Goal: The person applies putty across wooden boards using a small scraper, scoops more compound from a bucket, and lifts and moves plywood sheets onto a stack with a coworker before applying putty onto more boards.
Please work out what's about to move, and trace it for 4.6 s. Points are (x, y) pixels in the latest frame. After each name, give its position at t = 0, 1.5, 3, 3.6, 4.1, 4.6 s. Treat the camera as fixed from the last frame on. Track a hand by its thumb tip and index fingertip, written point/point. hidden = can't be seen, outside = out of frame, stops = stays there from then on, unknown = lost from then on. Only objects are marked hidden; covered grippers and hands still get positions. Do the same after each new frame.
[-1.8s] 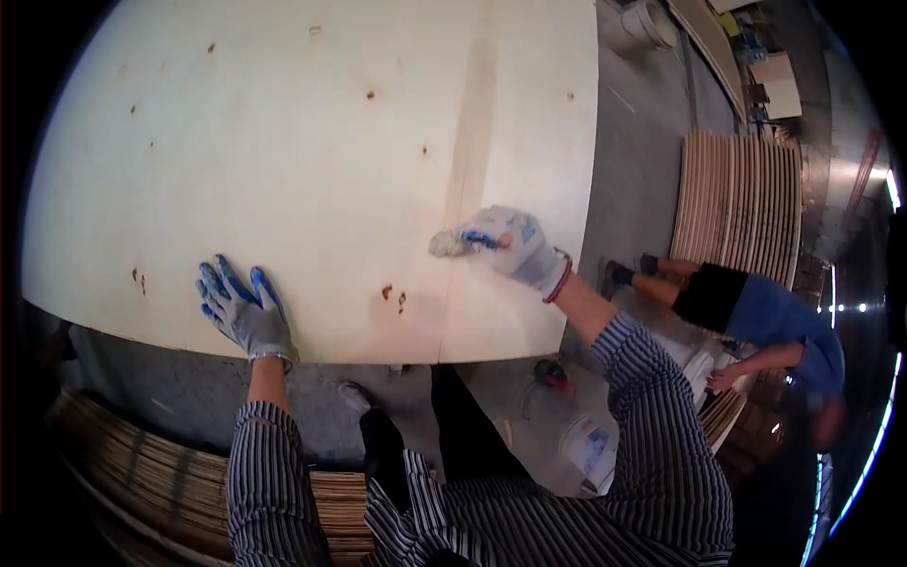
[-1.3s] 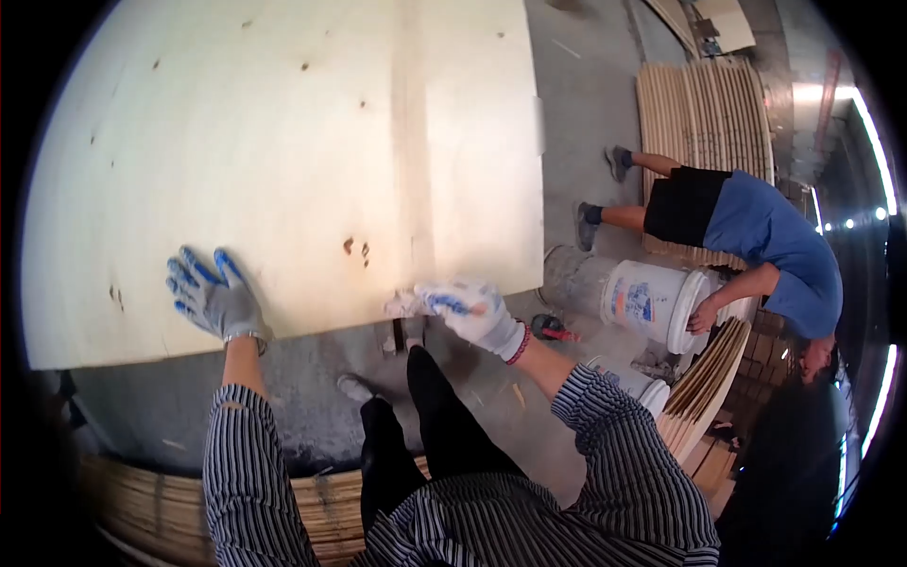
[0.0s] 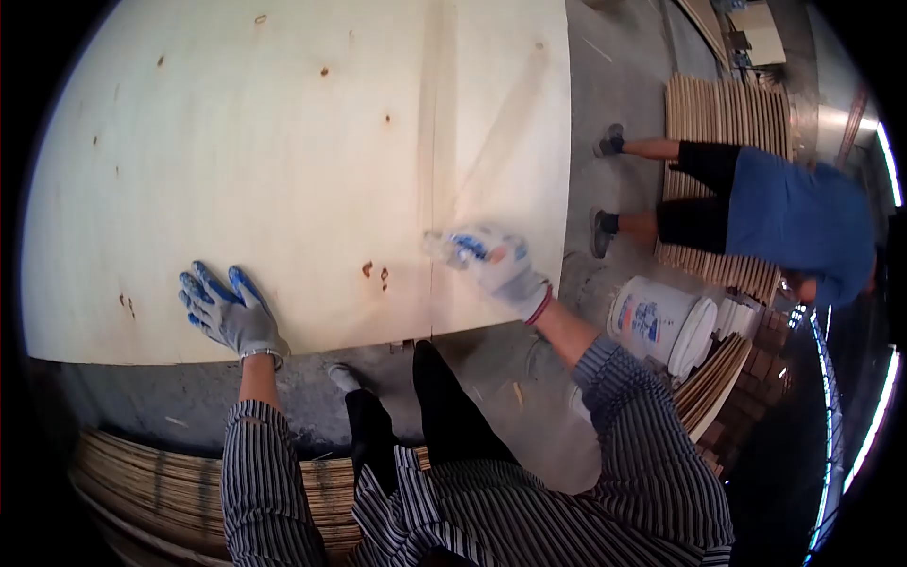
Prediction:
small scraper loaded with putty: (451, 248) (416, 330) (274, 53) (205, 226) (153, 370) (100, 383)
left hand: (232, 272)/(195, 265) (230, 273)/(195, 257) (78, 309)/(63, 301) (81, 315)/(66, 305) (73, 313)/(59, 294) unknown
right hand: (464, 254)/(458, 240) (429, 333)/(430, 315) (283, 41)/(287, 35) (209, 226)/(207, 215) (160, 375)/(155, 362) (109, 391)/(97, 380)

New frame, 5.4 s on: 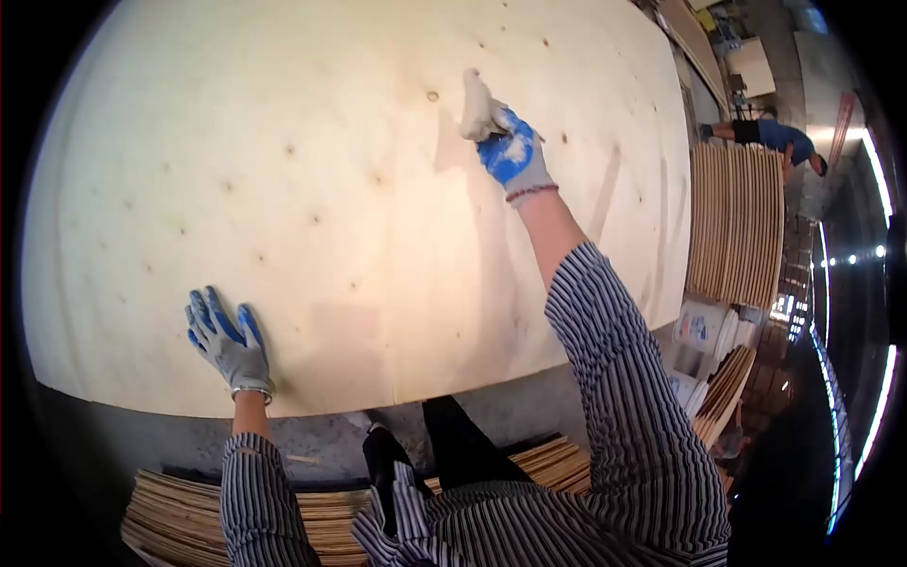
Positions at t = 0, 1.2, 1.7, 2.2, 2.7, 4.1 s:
small scraper loaded with putty: (483, 116) (461, 134) (442, 135) (415, 385) (435, 273) (211, 407)
left hand: (238, 308)/(206, 287) (251, 309)/(216, 287) (264, 326)/(228, 302) (265, 300)/(229, 277) (247, 317)/(230, 282) (224, 549)/(218, 541)
right hand: (502, 109)/(492, 98) (480, 130)/(477, 123) (445, 132)/(445, 129) (430, 394)/(409, 385) (455, 275)/(455, 264) (214, 404)/(212, 388)

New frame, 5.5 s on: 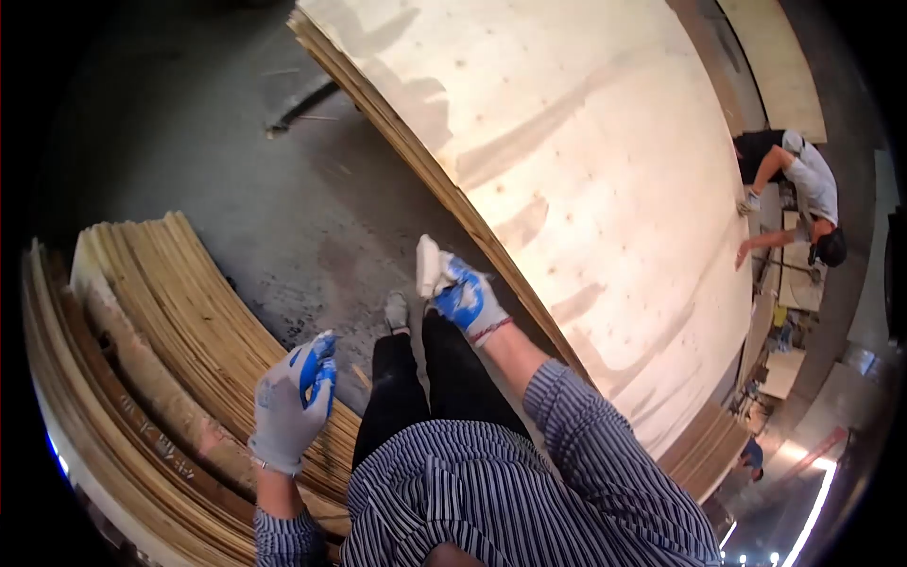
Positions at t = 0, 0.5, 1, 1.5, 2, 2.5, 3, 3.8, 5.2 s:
small scraper loaded with putty: (431, 272) (276, 188) (62, 263) hidden hidden hidden hidden (124, 514) outside
right hand: (449, 266)/(436, 253) (304, 163)/(267, 152) (68, 288)/(67, 277) unknown

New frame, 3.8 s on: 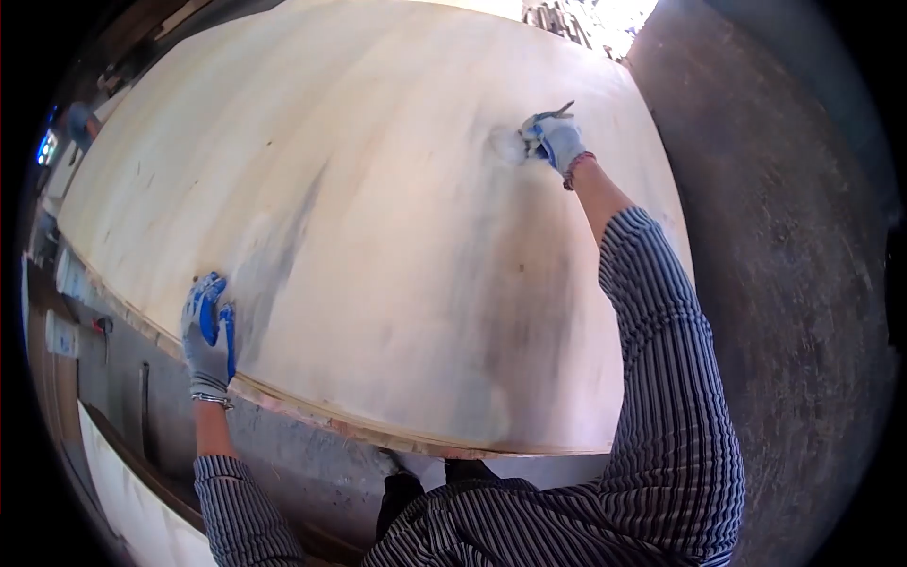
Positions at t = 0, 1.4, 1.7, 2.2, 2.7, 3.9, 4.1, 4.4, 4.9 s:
small scraper loaded with putty: (519, 145) (387, 96) (400, 98) (327, 271) (365, 211) (231, 315) (164, 255) (175, 181) (118, 273)
left hand: (224, 309)/(219, 286) (162, 264)/(157, 250) (170, 263)/(166, 248) (188, 235)/(186, 225) (143, 299)/(145, 285) (115, 374)/(114, 363) (105, 353)/(105, 343) (91, 360)/(91, 353) (78, 301)/(78, 293)
right hand: (532, 120)/(526, 121) (399, 74)/(393, 79) (399, 86)/(404, 86) (340, 277)/(331, 262) (371, 189)/(378, 188) (228, 297)/(234, 289) (164, 245)/(167, 237) (173, 157)/(181, 158) (117, 257)/(124, 250)

